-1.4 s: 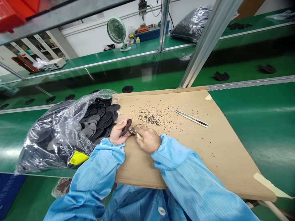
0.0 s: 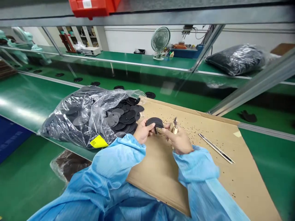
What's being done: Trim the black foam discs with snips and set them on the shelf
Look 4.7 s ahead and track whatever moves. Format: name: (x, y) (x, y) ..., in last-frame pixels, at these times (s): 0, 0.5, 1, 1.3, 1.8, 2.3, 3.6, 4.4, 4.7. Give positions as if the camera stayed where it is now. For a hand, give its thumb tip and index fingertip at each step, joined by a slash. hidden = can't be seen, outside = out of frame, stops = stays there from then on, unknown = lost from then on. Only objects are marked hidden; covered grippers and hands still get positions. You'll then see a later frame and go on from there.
metal snips with cream handles: (175, 126) (122, 121) (151, 110) (179, 125) (173, 130) (176, 129) (182, 132) (197, 134) (249, 121)
black foam disc assembly: (154, 123) (152, 125) (151, 127) (154, 125) (153, 129) (153, 130) (153, 107) (161, 98) (161, 98)
thin black oval disc: hidden hidden (146, 111) (165, 127) (158, 130) (157, 131) (153, 107) (161, 98) (161, 98)
left hand: (157, 124)/(153, 121) (145, 107)/(148, 108) (157, 124)/(156, 123) (158, 125)/(159, 122) (163, 132)/(161, 126) (164, 133)/(161, 128) (162, 109)/(161, 104) (177, 133)/(172, 127) (183, 143)/(184, 140)
right hand: (162, 128)/(164, 128) (128, 122)/(124, 121) (144, 112)/(144, 108) (166, 125)/(169, 123) (164, 130)/(164, 128) (162, 132)/(166, 129) (176, 128)/(176, 126) (193, 127)/(193, 125) (236, 119)/(239, 117)

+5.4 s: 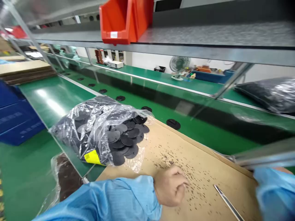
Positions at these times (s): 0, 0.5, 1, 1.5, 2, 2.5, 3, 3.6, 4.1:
metal snips with cream handles: hidden hidden (254, 214) (177, 178) (168, 172) (166, 172) (164, 172) (174, 174) (157, 173)
black foam disc assembly: hidden hidden (224, 193) (158, 166) (153, 154) (154, 156) (153, 156) (156, 156) (149, 164)

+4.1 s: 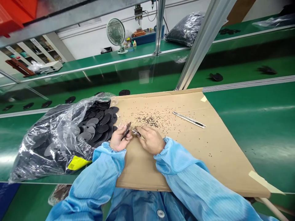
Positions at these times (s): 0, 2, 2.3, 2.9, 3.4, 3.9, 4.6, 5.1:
metal snips with cream handles: (137, 133) (100, 133) (111, 114) (145, 130) (137, 131) (147, 125) stops
black foam disc assembly: (126, 131) hidden (132, 137) (126, 126) (128, 124) (125, 125) (132, 127) (131, 128)
thin black oval disc: hidden hidden (104, 118) (138, 127) (134, 126) (134, 126) (136, 126) (134, 127)
right hand: (139, 135)/(134, 129) (104, 131)/(103, 131) (108, 120)/(104, 115) (144, 130)/(139, 125) (139, 131)/(134, 127) (144, 130)/(141, 122) (139, 126)/(142, 126) (138, 127)/(141, 127)

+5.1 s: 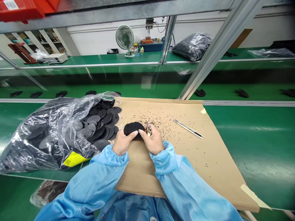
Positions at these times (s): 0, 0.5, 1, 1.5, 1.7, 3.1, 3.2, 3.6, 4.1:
metal snips with cream handles: (149, 130) (150, 129) (146, 132) (145, 135) (155, 129) hidden hidden (200, 112) (157, 127)
black foam disc assembly: (133, 130) (134, 132) (133, 129) (135, 130) (133, 128) (134, 92) stops
black foam disc assembly: (200, 93) (200, 93) (200, 93) (200, 93) (200, 93) hidden hidden (185, 107) (132, 123)
thin black oval disc: (136, 130) (136, 132) (133, 129) (135, 130) (133, 128) (134, 92) stops
left hand: (137, 132)/(136, 125) (139, 134)/(138, 130) (133, 128)/(134, 126) (134, 131)/(136, 128) (134, 125)/(132, 121) (145, 131)/(145, 131) (146, 130)/(145, 130) (140, 124)/(147, 130) (134, 124)/(132, 120)
right hand: (141, 130)/(144, 130) (139, 132)/(144, 128) (139, 133)/(138, 129) (140, 133)/(138, 132) (149, 126)/(147, 125) unknown

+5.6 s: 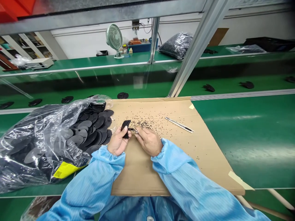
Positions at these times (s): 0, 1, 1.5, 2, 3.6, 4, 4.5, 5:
metal snips with cream handles: (136, 131) (132, 135) (131, 136) (131, 137) (149, 131) (153, 130) (90, 135) (113, 114)
black foam disc assembly: (126, 128) (127, 132) (128, 133) (128, 134) (123, 124) (119, 123) (119, 127) (118, 130)
left hand: (129, 127)/(126, 125) (127, 125)/(129, 126) (129, 125)/(130, 126) (129, 126)/(130, 126) (121, 122)/(122, 122) (123, 125)/(121, 124) unknown
right hand: (136, 134)/(134, 127) (131, 139)/(130, 131) (131, 140)/(131, 133) (131, 141)/(132, 134) (149, 121)/(141, 124) (148, 120)/(145, 122) (99, 137)/(94, 136) (108, 119)/(105, 114)

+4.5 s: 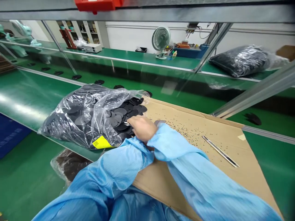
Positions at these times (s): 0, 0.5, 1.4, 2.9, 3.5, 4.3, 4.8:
metal snips with cream handles: (127, 123) (158, 113) (188, 140) (184, 144) (187, 146) (189, 147) (195, 145)
black foam disc assembly: (156, 127) (156, 130) (166, 133) (172, 135) (168, 136) (169, 135) (164, 134)
thin black oval disc: hidden (145, 114) (171, 135) (172, 135) (168, 136) (169, 135) (164, 134)
right hand: (135, 128)/(130, 126) (151, 116)/(150, 110) (178, 137)/(179, 134) (179, 142)/(174, 138) (180, 139)/(174, 136) (184, 141)/(180, 136) (189, 139)/(186, 135)

